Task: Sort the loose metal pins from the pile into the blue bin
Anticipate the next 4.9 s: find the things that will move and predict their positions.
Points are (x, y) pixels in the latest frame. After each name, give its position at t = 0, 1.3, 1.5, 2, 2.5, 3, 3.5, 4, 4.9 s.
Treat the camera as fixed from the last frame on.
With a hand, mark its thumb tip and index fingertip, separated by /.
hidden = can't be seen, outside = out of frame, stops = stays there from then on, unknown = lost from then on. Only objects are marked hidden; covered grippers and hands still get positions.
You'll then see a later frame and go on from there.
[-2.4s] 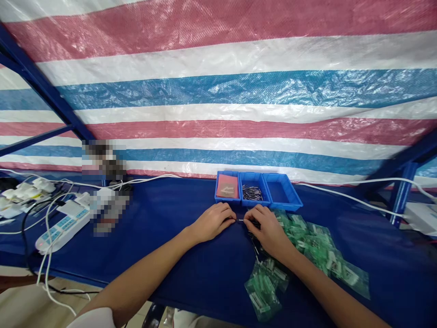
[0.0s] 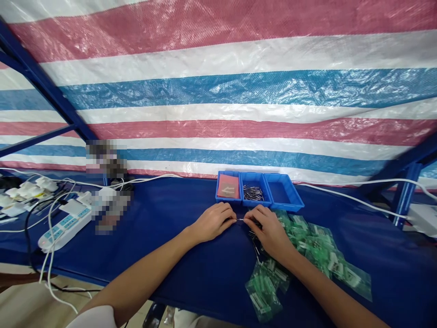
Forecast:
small metal pin: (241, 220) (243, 215) (243, 216) (245, 215) (245, 215) (243, 218) (241, 218) (249, 212) (254, 206)
right hand: (246, 217)/(246, 223) (252, 213)/(250, 218) (252, 213)/(250, 219) (252, 213)/(250, 218) (250, 213)/(249, 219) (248, 215)/(246, 221) (246, 218)/(245, 221) (251, 214)/(255, 220) (254, 208)/(254, 208)

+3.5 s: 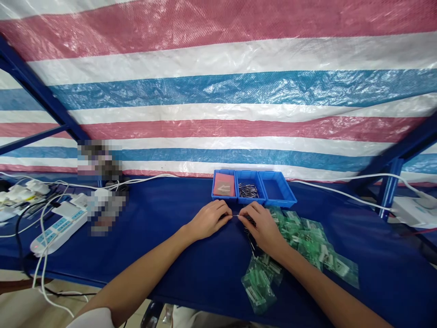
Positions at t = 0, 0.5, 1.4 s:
small metal pin: (236, 216) (244, 209) (248, 203)
right hand: (241, 215)/(240, 218) (246, 211)/(250, 217) (249, 205)/(248, 206)

